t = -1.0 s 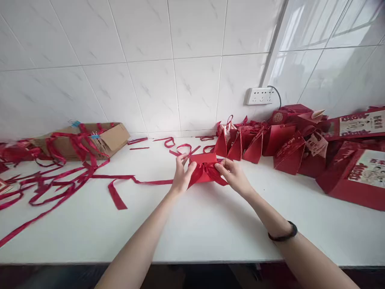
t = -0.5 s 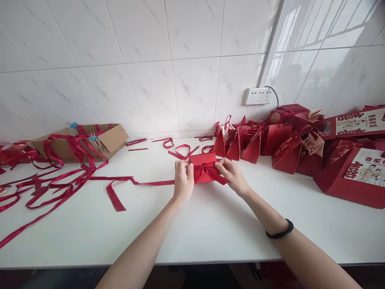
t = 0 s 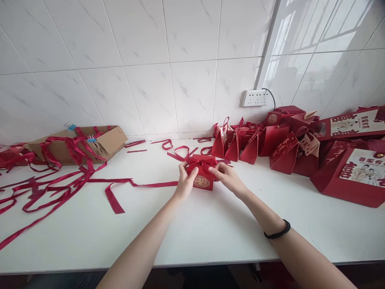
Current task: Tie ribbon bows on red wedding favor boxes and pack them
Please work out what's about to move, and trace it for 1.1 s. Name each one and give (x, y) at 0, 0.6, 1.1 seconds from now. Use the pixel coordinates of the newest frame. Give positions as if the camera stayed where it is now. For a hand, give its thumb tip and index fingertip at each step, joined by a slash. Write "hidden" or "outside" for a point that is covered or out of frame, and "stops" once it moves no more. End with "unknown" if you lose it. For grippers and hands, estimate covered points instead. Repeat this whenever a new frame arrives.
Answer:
small red favor box with ribbon bow: (202, 173) (208, 172) (233, 152)
left hand: (196, 166)/(190, 163) (198, 174)/(204, 168) (202, 181)/(205, 185)
right hand: (208, 166)/(217, 174) (207, 179)/(217, 152) (225, 165)/(263, 136)

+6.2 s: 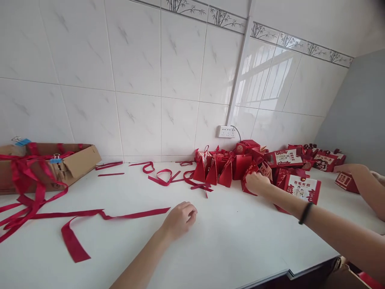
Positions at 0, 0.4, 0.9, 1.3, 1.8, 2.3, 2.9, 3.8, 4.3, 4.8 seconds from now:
red favor box with pink flap and cartoon couple: (263, 171) (267, 182) (251, 143) (191, 212) (198, 206) (199, 198) (198, 200) (196, 214) (202, 215) (208, 216)
left hand: (192, 214)/(195, 220) (194, 214)/(196, 221) (197, 208)/(199, 204) (184, 195)/(180, 190) (191, 197)/(188, 201) (193, 197)/(194, 196) (194, 197)/(195, 201) (180, 189)/(188, 200) unknown
right hand: (242, 185)/(246, 183) (265, 165)/(266, 163) (263, 142)/(263, 144) (195, 192)/(201, 198) (187, 183)/(191, 189) (198, 195)/(198, 197) (198, 196)/(198, 200) (195, 198)/(194, 206) unknown

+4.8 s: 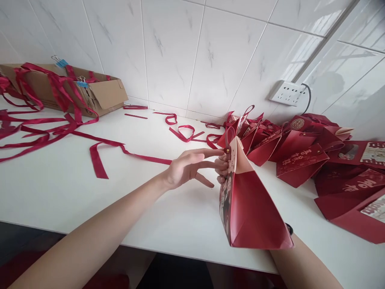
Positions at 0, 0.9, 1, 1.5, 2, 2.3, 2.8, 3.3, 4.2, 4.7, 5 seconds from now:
red favor box with pink flap and cartoon couple: (250, 199) (199, 182) (202, 187) (206, 178) (207, 182) (206, 182) (207, 182) (207, 182) (209, 181) (227, 175) (221, 176)
left hand: (207, 154)/(226, 154) (202, 146)/(196, 163) (202, 148)/(197, 163) (204, 156)/(198, 161) (214, 158)/(213, 161) (213, 161)/(206, 169) (215, 162)/(211, 163) (215, 161)/(211, 164) (205, 145)/(203, 152) (201, 146)/(203, 155) (204, 142)/(218, 143)
right hand: (224, 146)/(219, 166) (226, 167)/(210, 167) (228, 165)/(212, 170) (221, 156)/(221, 159) (221, 159)/(223, 158) (220, 161)/(222, 159) (220, 160)/(222, 163) (220, 158)/(223, 165) (221, 157)/(223, 169) unknown

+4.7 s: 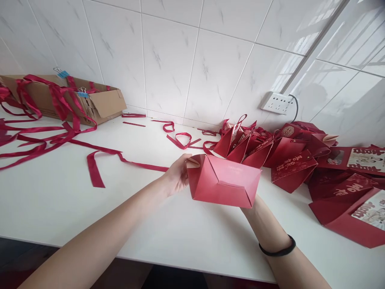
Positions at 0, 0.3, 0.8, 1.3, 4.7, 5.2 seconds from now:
red favor box with pink flap and cartoon couple: (223, 181) (217, 183) (207, 185) (186, 217) hidden hidden
left hand: (197, 154)/(199, 162) (200, 150)/(214, 151) (204, 155)/(204, 160) unknown

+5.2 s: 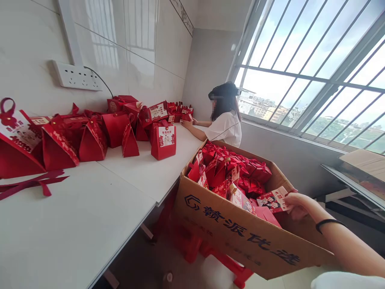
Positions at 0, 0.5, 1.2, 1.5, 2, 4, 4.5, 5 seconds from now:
large red favor box with white label and window: (164, 140) (164, 140) (164, 147) (81, 212) outside outside hidden outside

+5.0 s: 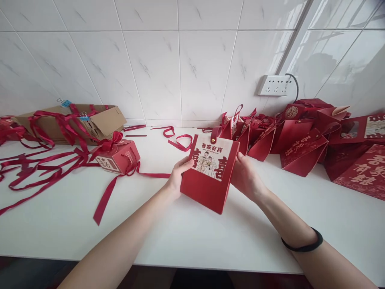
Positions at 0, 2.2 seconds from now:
large red favor box with white label and window: (209, 170) (222, 201)
left hand: (196, 158)/(200, 157) (201, 155)/(195, 169)
right hand: (234, 151)/(214, 151) (237, 179)/(214, 168)

